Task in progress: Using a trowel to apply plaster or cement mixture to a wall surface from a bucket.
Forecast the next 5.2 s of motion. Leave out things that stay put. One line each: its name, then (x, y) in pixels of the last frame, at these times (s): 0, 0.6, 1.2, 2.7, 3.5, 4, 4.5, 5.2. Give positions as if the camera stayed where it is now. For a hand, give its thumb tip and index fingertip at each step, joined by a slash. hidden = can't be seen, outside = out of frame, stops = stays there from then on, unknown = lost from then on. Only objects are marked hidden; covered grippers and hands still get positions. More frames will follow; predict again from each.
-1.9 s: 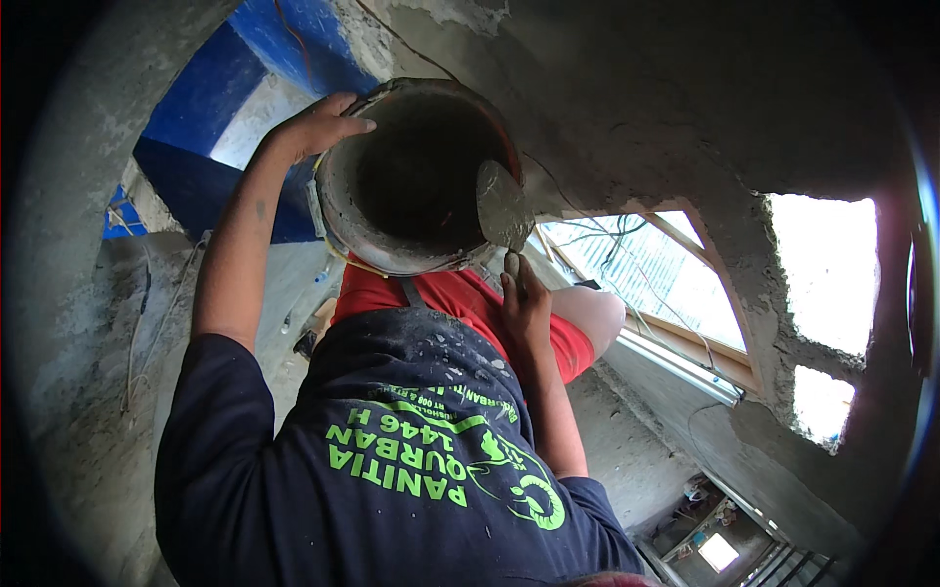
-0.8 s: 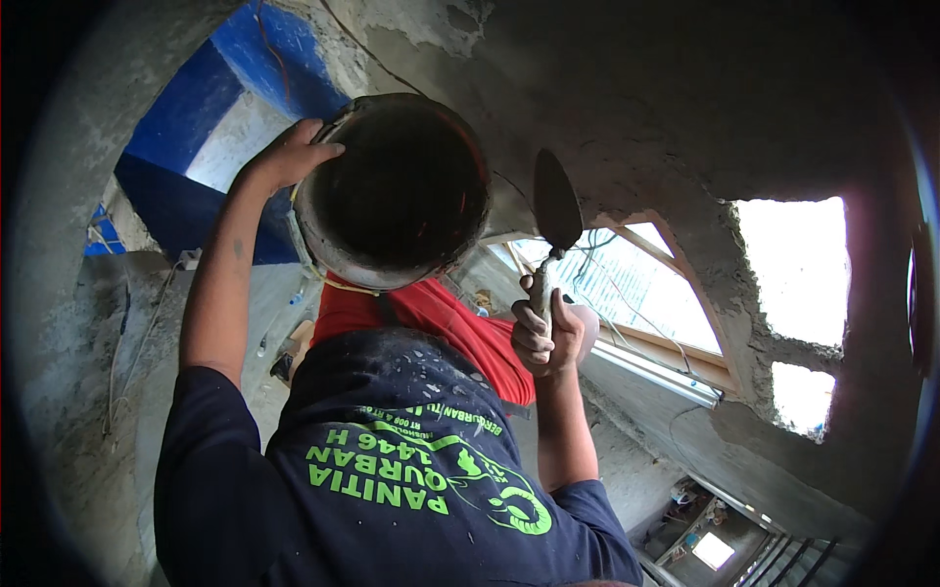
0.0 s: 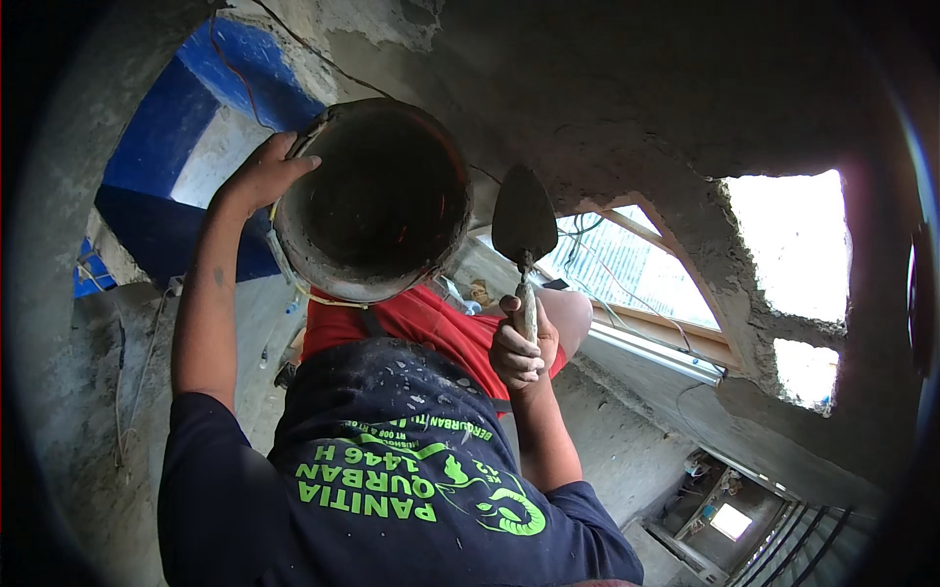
round cement-coated bucket: (372, 200) (372, 203) (375, 203) (396, 211) (373, 198) (361, 201) (375, 210) (382, 212)
metal plastering trowel: (524, 232) (509, 253) (480, 239) (491, 237) hidden hidden outside outside
left hand: (314, 160)/(315, 148) (308, 164)/(306, 149) (313, 163)/(309, 147) (351, 170)/(335, 152) (313, 178)/(295, 178) (303, 183)/(287, 187) (320, 187)/(303, 186) (320, 187)/(306, 182)
right hand: (537, 298)/(519, 300) (526, 298)/(528, 295) (539, 286)/(533, 260) (557, 264)/(527, 280) outside outside (465, 1)/outside (472, 53)/outside

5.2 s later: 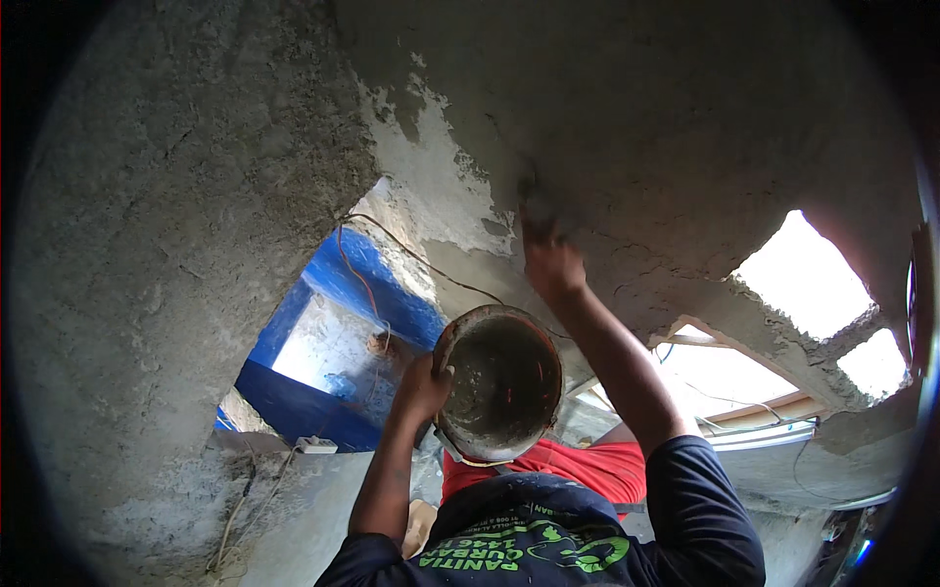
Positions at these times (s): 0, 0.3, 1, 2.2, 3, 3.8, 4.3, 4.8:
round cement-coated bucket: (498, 384) (491, 388) (490, 389) (482, 383) (502, 392) (531, 404) (500, 392) (519, 401)
metal plastering trowel: (514, 169) (492, 194) (512, 167) (503, 133) (607, 405) (547, 433) (591, 413) (562, 400)
left hand: (448, 370)/(435, 367) (446, 377)/(434, 373) (436, 379)/(427, 367) (428, 375)/(419, 374) (455, 379)/(445, 372) (502, 387)/(491, 382) (448, 373)/(451, 357) (479, 382)/(472, 374)
right hand: (536, 252)/(522, 208) (526, 277)/(515, 226) (534, 249)/(525, 205) (517, 215)/(507, 170) (642, 439)/(645, 417) (608, 425)/(603, 423) (641, 423)/(630, 409) (615, 410)/(603, 399)

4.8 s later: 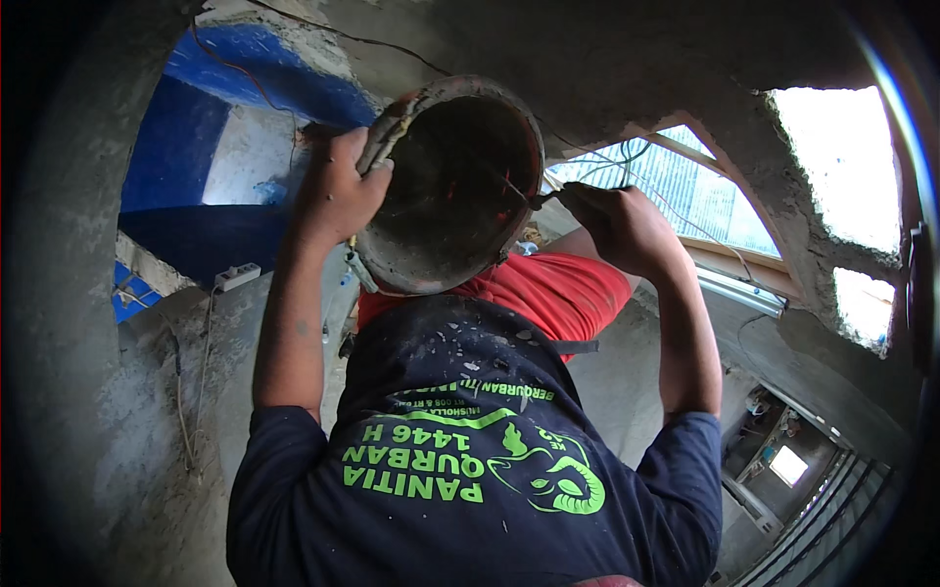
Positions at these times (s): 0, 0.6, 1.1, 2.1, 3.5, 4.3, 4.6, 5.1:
round cement-coated bucket: (446, 185) (450, 191) (458, 170) (409, 166) (372, 162) (390, 165) stops
metal plastering trowel: (508, 186) (443, 231) (487, 215) outside outside outside hidden outside
left hand: (388, 161)/(379, 151) (416, 156)/(407, 141) (417, 120)/(394, 144) (343, 159)/(334, 151) (305, 167)/(303, 157) (313, 173)/(309, 170) stops
right hand: (583, 212)/(568, 193) (474, 219)/(480, 220) (560, 232)/(537, 245) (446, 2)/outside (419, 15)/outside outside outside outside

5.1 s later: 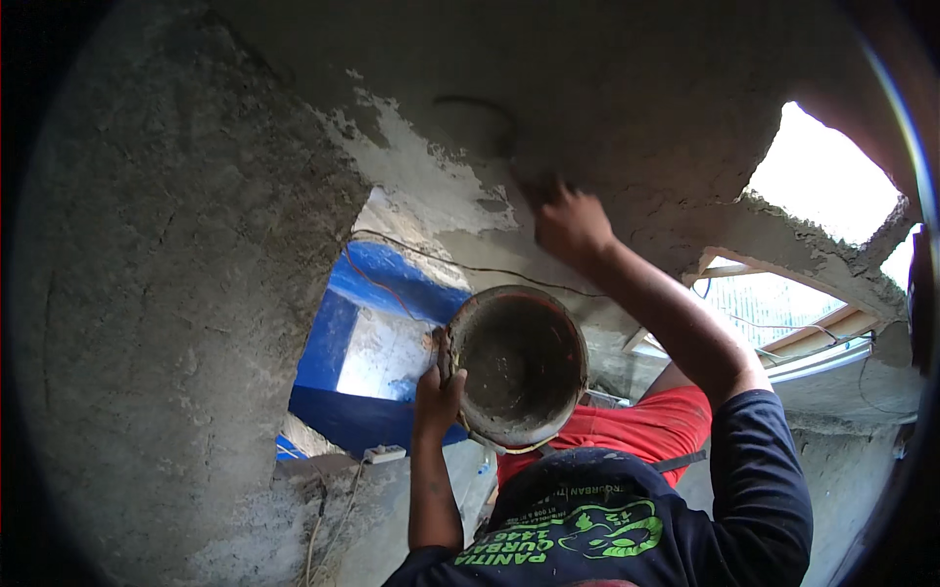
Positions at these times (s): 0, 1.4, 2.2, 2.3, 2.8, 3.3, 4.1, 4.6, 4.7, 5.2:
round cement-coated bucket: (514, 367) (497, 351) (470, 346) (470, 350) (470, 346) (475, 351) (383, 335) (379, 354) (378, 352) (413, 343)
metal plastering trowel: (485, 132) (508, 363) (494, 292) (486, 312) (498, 261) (465, 281) (357, 242) (327, 229) (318, 229) (382, 202)
left hand: (461, 377)/(455, 371) (467, 367)/(461, 375) (309, 392)/(314, 367) (283, 407)/(278, 378) (276, 417)/(269, 387) (276, 415)/(265, 381) (274, 416)/(265, 386) (276, 410)/(270, 388) (281, 410)/(277, 390) (381, 394)/(403, 385)
right hand: (552, 222)/(525, 184) (541, 437)/(543, 407) (519, 356)/(528, 349) (515, 367)/(523, 358) (526, 329)/(530, 321) (510, 334)/(511, 312) (409, 324)/(394, 277) (386, 328)/(382, 302) (379, 330)/(375, 306) (447, 309)/(458, 282)

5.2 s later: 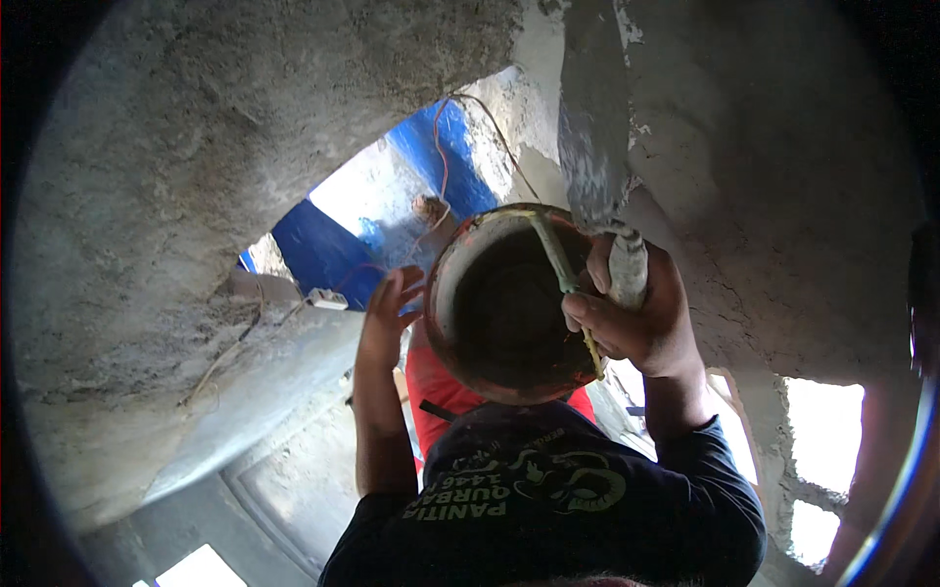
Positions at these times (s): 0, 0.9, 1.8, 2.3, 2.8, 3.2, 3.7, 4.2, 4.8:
round cement-coated bucket: (514, 304) (528, 300) (545, 294) (538, 311) (573, 318) (582, 330) (569, 323) (561, 310) (550, 306)
metal plastering trowel: (596, 139) (566, 187) (458, 300) (560, 244) (590, 323) (573, 347) (561, 342) (614, 315) (624, 300)
left hand: (392, 271)/(413, 269) (451, 294)/(440, 299) (436, 309)/(453, 302) (469, 327)/(465, 318) (518, 345)/(506, 312) (533, 359)/(527, 323) (513, 344)/(511, 310) (492, 326)/(489, 309) (478, 318)/(476, 308)
right hand: (576, 304)/(604, 287) (592, 312)/(599, 294) (510, 391)/(514, 377) (614, 337)/(619, 304) (661, 323)/(648, 304) (603, 329)/(625, 326) (624, 334)/(626, 346) (677, 350)/(647, 364) (663, 365)/(642, 353)

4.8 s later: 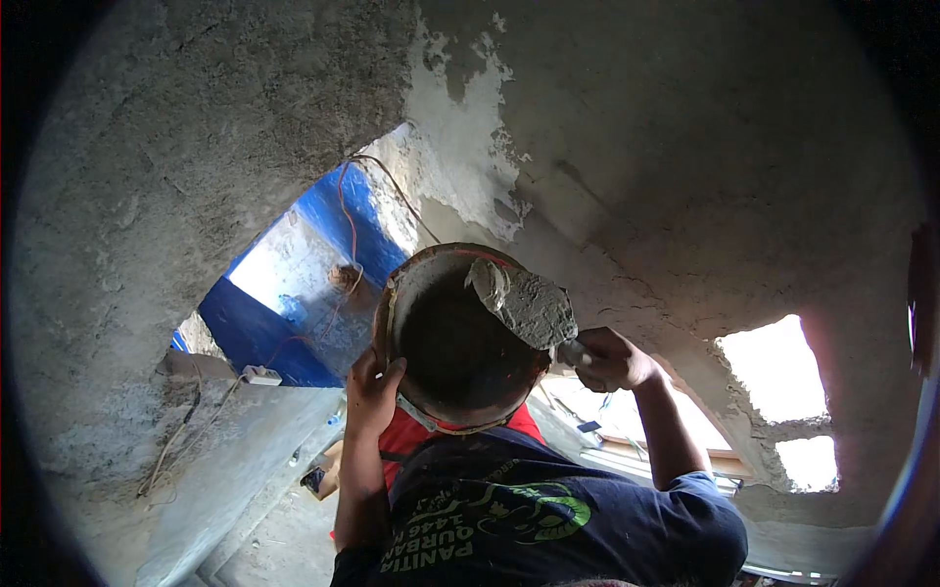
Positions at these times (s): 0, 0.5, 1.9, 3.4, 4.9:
metal plastering trowel: (532, 313) (530, 216) (536, 12) (496, 79) (533, 21)
left hand: (399, 361)/(396, 352) (392, 347)/(389, 344) (396, 370)/(390, 368) (397, 368)/(389, 373) (398, 377)/(387, 388)
right hand: (584, 361)/(562, 357) (560, 290)/(566, 269) (558, 84)/(564, 79) (518, 126)/(522, 120) (541, 100)/(540, 100)

